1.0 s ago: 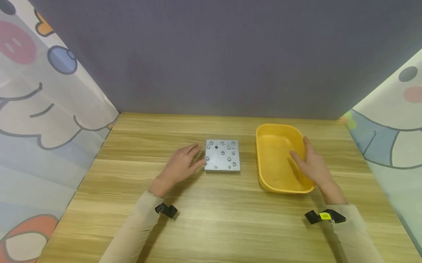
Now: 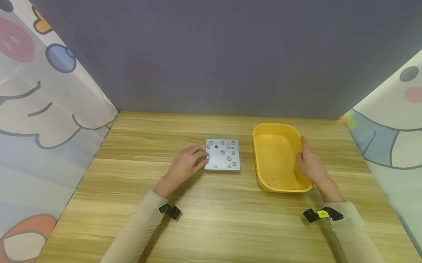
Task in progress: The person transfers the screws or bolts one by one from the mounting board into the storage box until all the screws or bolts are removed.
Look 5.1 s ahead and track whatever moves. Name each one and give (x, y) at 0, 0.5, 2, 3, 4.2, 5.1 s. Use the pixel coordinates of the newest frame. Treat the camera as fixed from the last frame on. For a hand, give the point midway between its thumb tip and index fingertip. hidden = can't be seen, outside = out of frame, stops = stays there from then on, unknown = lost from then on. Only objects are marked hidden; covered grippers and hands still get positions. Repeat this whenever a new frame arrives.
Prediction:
small silver screw: (216, 167) (216, 167) (216, 165) (216, 165) (217, 162) (227, 157)
left hand: (207, 160) (207, 160) (215, 169) (215, 167) (216, 163) (225, 160)

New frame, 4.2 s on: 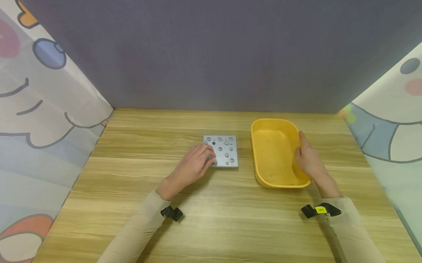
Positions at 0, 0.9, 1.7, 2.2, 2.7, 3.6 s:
small silver screw: (215, 159) (225, 155) (241, 152) hidden hidden hidden
left hand: (213, 161) (223, 157) (240, 152) (251, 151) (262, 151) (275, 155)

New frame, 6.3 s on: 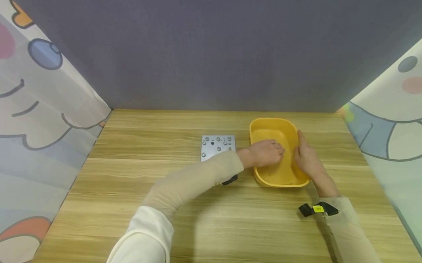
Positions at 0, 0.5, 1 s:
left hand: (281, 159) (282, 157) (273, 154)

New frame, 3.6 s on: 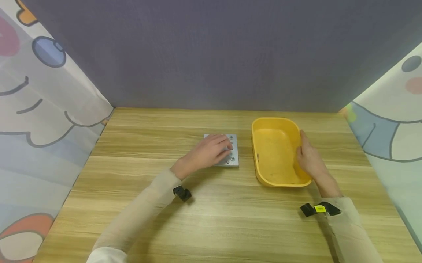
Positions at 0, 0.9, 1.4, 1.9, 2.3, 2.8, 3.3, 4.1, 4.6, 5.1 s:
silver bolt: (228, 161) (227, 161) (228, 161) (228, 161) (228, 161) (228, 161) (229, 160) (230, 159) (231, 157) (237, 155)
left hand: (231, 153) (227, 161) (227, 164) (228, 164) (227, 164) (227, 163) (227, 162) (229, 161) (230, 159) (235, 155)

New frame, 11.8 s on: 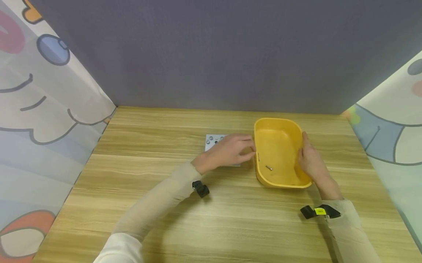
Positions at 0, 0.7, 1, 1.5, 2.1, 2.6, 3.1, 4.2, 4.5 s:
left hand: (256, 154) (242, 154) (238, 156) (235, 158) stops

